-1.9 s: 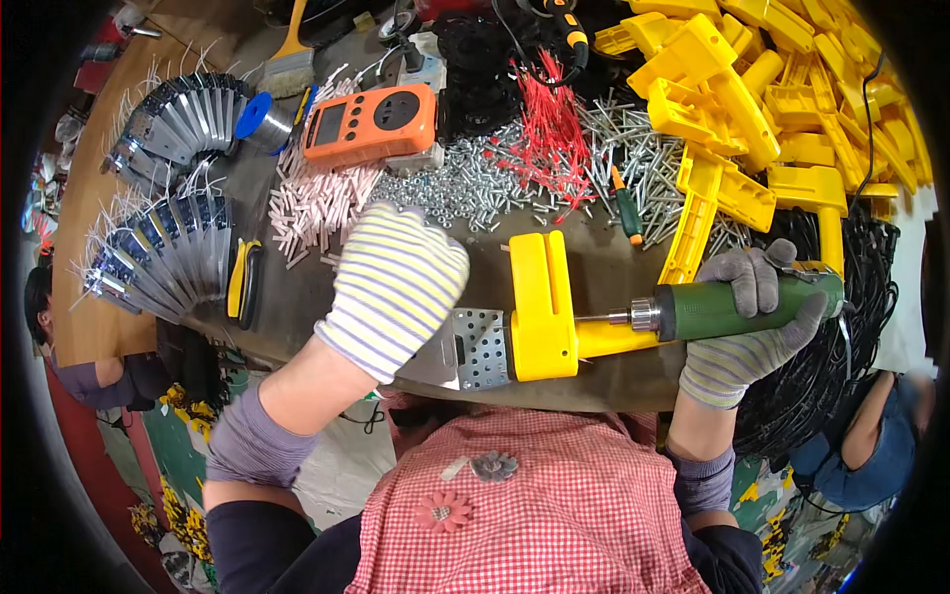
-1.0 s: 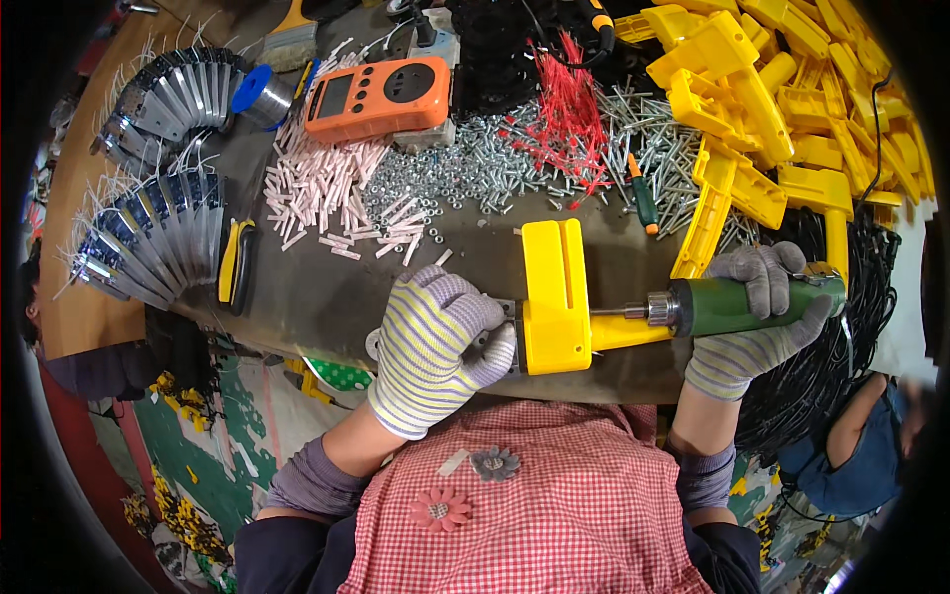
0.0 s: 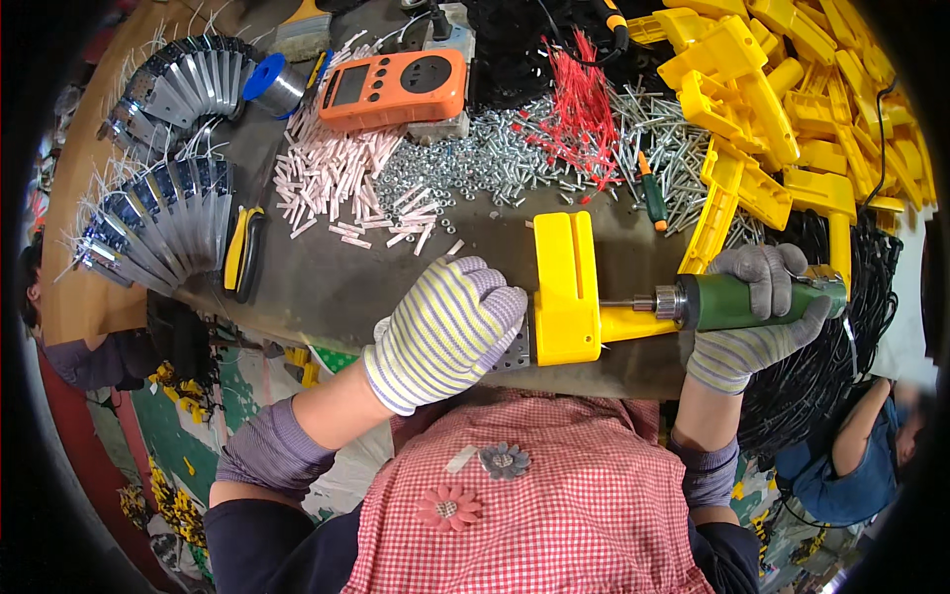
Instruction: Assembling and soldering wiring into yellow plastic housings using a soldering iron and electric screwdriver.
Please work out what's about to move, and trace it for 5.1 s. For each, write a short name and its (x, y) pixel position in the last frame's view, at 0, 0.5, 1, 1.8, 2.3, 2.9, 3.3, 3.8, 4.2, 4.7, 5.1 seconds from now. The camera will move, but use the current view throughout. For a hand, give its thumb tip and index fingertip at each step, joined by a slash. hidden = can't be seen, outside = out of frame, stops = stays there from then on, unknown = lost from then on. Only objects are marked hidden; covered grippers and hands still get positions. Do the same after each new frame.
yellow housing with metal heating plate: (555, 313) (552, 311) (552, 311) (557, 312) (557, 313) (534, 309) (551, 307) (551, 306) (554, 317) (554, 333) (521, 339)
green electric screwdriver: (732, 300) (766, 320) (740, 353) (731, 347) (730, 347) (743, 347) (894, 264) (870, 276) stops
black power cord: hidden hidden hidden hidden hidden hidden hidden (869, 328) hidden (796, 203) (762, 247)
left hand: (512, 323)/(506, 309) (470, 287)/(472, 262) (445, 227)/(444, 215) (511, 356)/(504, 352) (512, 365)/(512, 341) (480, 355)/(484, 348) (481, 343)/(490, 337) (470, 341)/(477, 333) (452, 341)/(456, 296) (457, 360)/(479, 332) (437, 302)/(439, 281)
right hand: (830, 301)/(809, 261) (858, 349)/(845, 281) (828, 366)/(808, 311) (827, 349)/(802, 308) (828, 351)/(802, 316) (813, 354)/(774, 296) (880, 283)/(910, 250) (862, 335)/(871, 333) unknown

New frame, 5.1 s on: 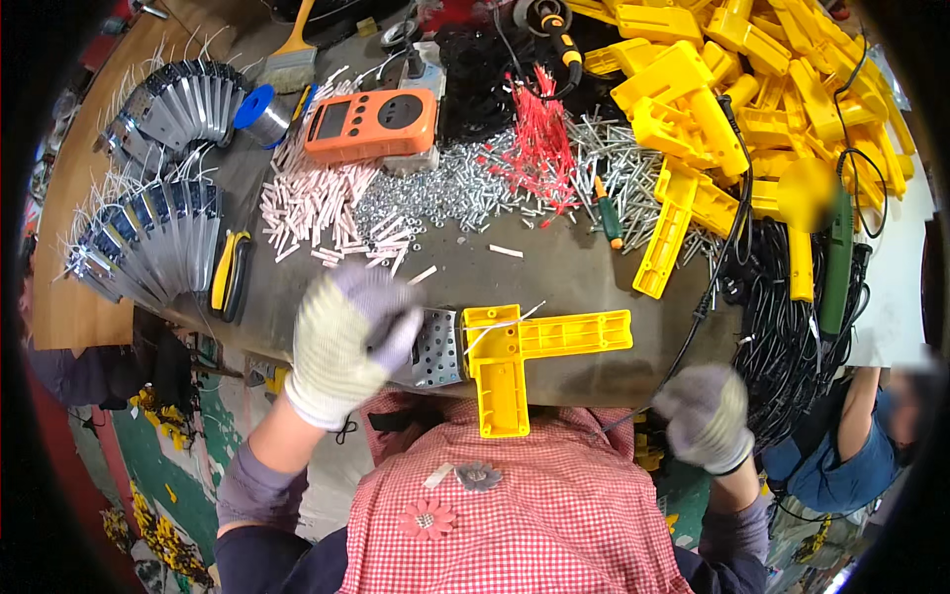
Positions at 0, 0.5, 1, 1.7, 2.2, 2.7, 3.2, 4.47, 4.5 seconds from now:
black power cord: (723, 252) (718, 234) (704, 227) (700, 231) (700, 232) (718, 239) stops
pale pink insulating sleeve: hidden hidden hidden (505, 305) (545, 321) (571, 353) (568, 391) hidden hidden
pale pink insulating sleeve: (506, 251) (506, 251) (506, 251) (506, 251) (506, 251) (501, 279) (493, 314) hidden hidden
left hand: (416, 321)/(418, 301) (414, 271)/(405, 260) (437, 268)/(442, 255) (506, 319)/(501, 294) (526, 341)/(528, 320) (497, 254)/(494, 241) (503, 327)/(498, 301) (543, 357)/(542, 331) (547, 361)/(551, 331)
right hand: (674, 404)/(665, 388) (578, 306)/(573, 276) (539, 307)/(538, 290) (545, 318)/(552, 306) (573, 340)/(569, 283) (590, 356)/(590, 331) (548, 334)/(554, 322) (580, 349)/(587, 318) (580, 350)/(587, 319)

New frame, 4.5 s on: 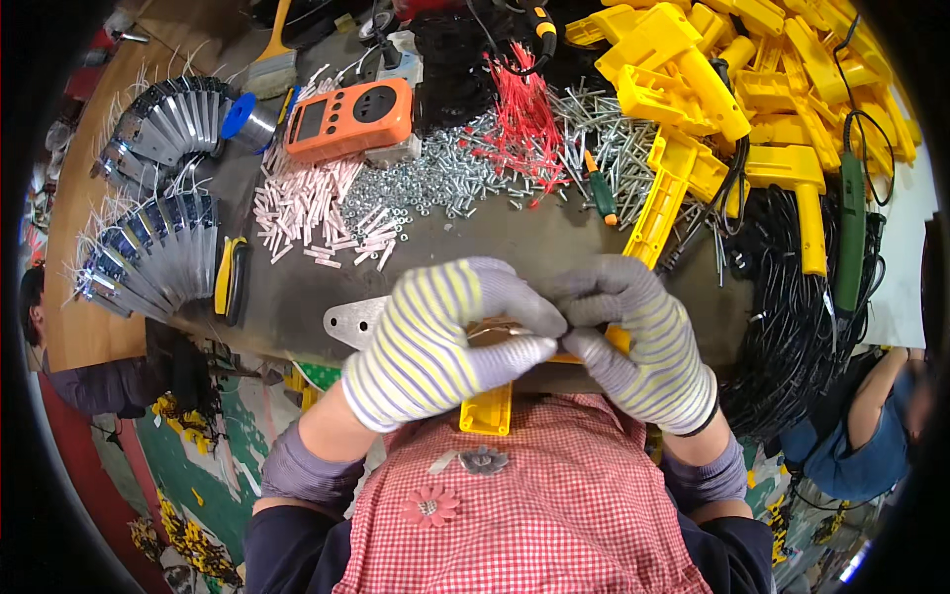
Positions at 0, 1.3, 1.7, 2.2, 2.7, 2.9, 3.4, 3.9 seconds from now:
black power cord: (715, 208) (738, 194) (718, 195) (707, 198) (692, 206) (681, 205) (693, 222) (683, 218)
short red wire lead: hidden (525, 222) (510, 267) (489, 256) (437, 287) (439, 290) (482, 348) (510, 344)
left hand: (537, 349)/(539, 318) (498, 248)/(486, 236) (495, 302)/(481, 280) (481, 261)/(476, 239) (440, 301)/(423, 291) (447, 299)/(431, 289) (477, 350)/(468, 337) (504, 354)/(492, 338)
right hand: (573, 337)/(577, 304) (664, 244)/(646, 227) (534, 249)/(532, 228) (529, 268)/(532, 252) (503, 350)/(513, 336) (489, 350)/(501, 341) (531, 349)/(539, 316) (537, 337)/(542, 315)

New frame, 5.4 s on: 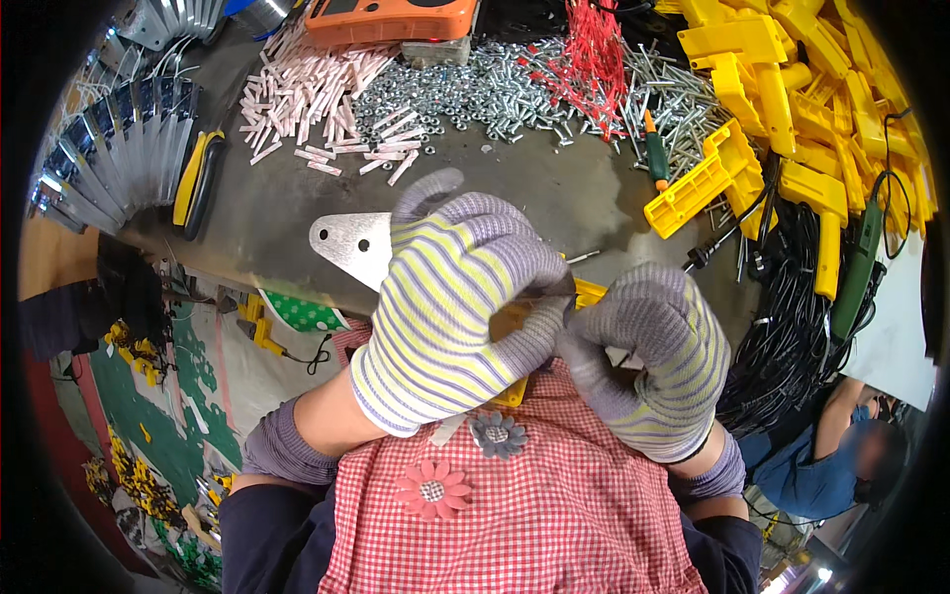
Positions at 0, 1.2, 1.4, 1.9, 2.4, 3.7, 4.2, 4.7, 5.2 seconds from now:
black power cord: (739, 223) (736, 226) (742, 223) (759, 210) (759, 210) (741, 220) (744, 226) (752, 218) (703, 229)
short red wire lead: hidden hidden (562, 299) (564, 280) (566, 260) hidden hidden (549, 277) hidden
left hand: (546, 315)/(546, 287) (527, 311)/(536, 288) (521, 305)/(532, 284) (527, 291)/(571, 162) (543, 281)/(538, 263) (533, 280)/(545, 258) (542, 281)/(552, 259) (559, 292)/(555, 269) (584, 301)/(569, 268)
right hand: (575, 340)/(590, 327) (578, 314)/(584, 295) (573, 311)/(591, 304) (577, 282)/(581, 253) (607, 257)/(610, 232) (598, 347)/(607, 321) (597, 303)/(609, 286) (608, 288)/(622, 275) (612, 297)/(627, 279)

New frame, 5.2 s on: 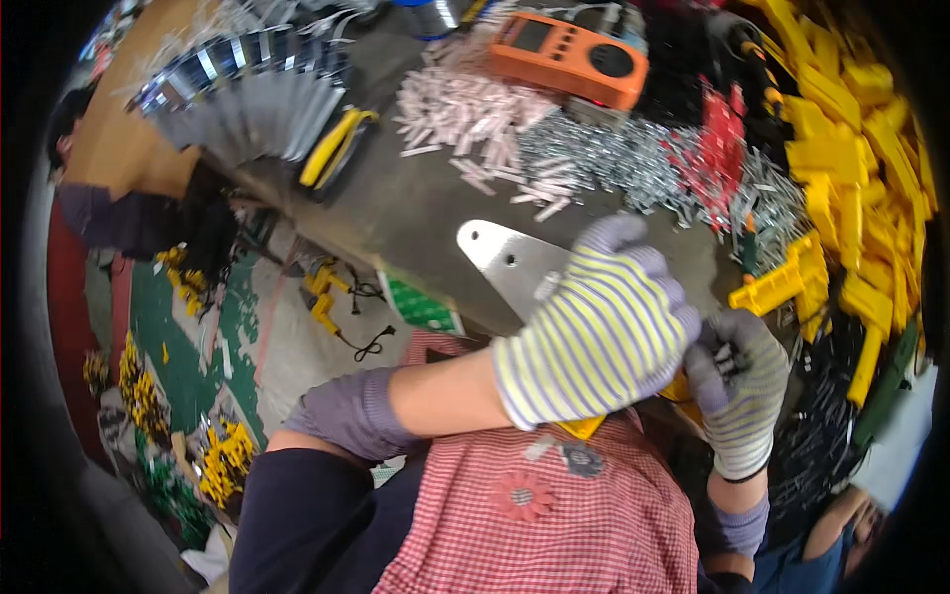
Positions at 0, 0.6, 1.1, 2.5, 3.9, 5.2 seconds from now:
black power cord: (772, 319) (793, 328) (847, 338) (847, 338) (847, 338) hidden
black and orange soldering iron: (757, 67) (757, 67) (757, 67) (841, 261) (785, 282) (785, 323)
thin solder wire: hidden (290, 222) hidden (398, 208) (393, 217) (401, 265)
left hand: (669, 359)/(664, 329) (300, 269)/(302, 263) (373, 27)/(442, 18) (629, 299)/(643, 302) (610, 310)/(620, 301) (611, 356)/(620, 345)
right hand: (687, 362)/(704, 348) (687, 350)/(707, 339) (674, 219)/(632, 255) (890, 225)/(873, 198) (843, 238)/(818, 224) (848, 276)/(818, 264)

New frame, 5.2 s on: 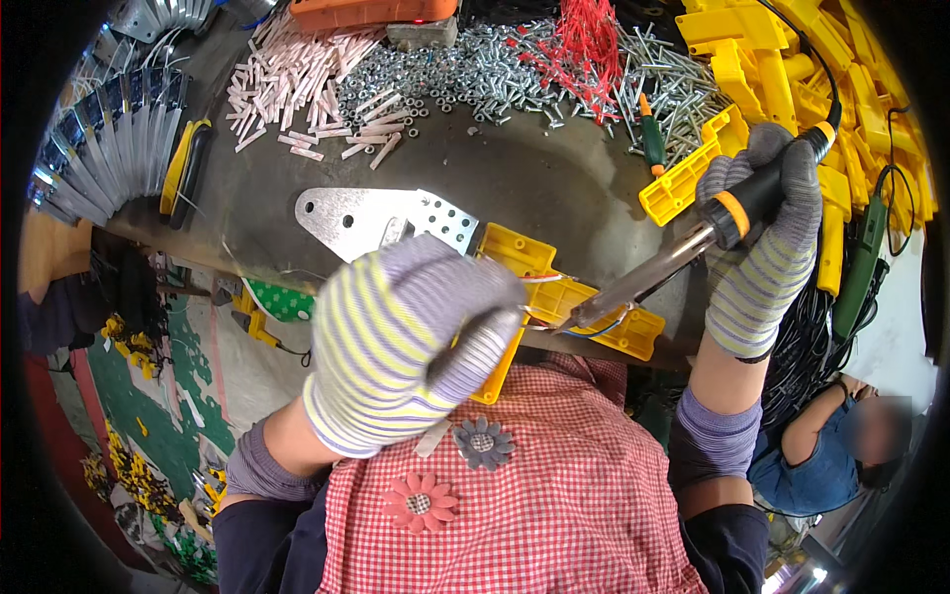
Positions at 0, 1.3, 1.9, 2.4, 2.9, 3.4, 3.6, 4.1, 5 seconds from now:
black power cord: hidden (745, 208) (747, 218) (753, 216) (755, 219) (754, 222) (753, 222) (755, 227) (776, 247)
black and orange soldering iron: (724, 220) outside outside outside outside outside outside outside hidden
small green and orange screwdriver: (652, 137) (652, 137) (652, 137) (652, 137) (652, 137) (652, 137) (652, 137) (652, 137) (747, 390)
short red wire lead: (534, 279) (558, 300) (536, 295) (520, 291) (514, 276) (509, 279) (507, 280) stops
pale pink insulating sleeve: hidden hidden (601, 294) (586, 295) (589, 321) stops
pale pink insulating sleeve: hidden hidden hidden (579, 288) (565, 278) (570, 283) (561, 291) (569, 277) (566, 312)
thin solder wire: (237, 267) (269, 216) stops
left hand: (492, 306)/(495, 291) (525, 314)/(550, 272) (520, 332)/(516, 301) (520, 318)/(511, 288) (519, 301)/(522, 267) (536, 297)/(546, 272) (527, 296)/(542, 280) (495, 293)/(563, 241) (512, 291)/(569, 197)
right hand: (798, 152)/(754, 144) (618, 328)/(632, 306) (591, 312)/(597, 292) (601, 296)/(609, 276) (598, 291)/(598, 271) (591, 288)/(590, 284) (591, 298)/(593, 289) (589, 300)/(596, 284) (721, 271)/(777, 237)

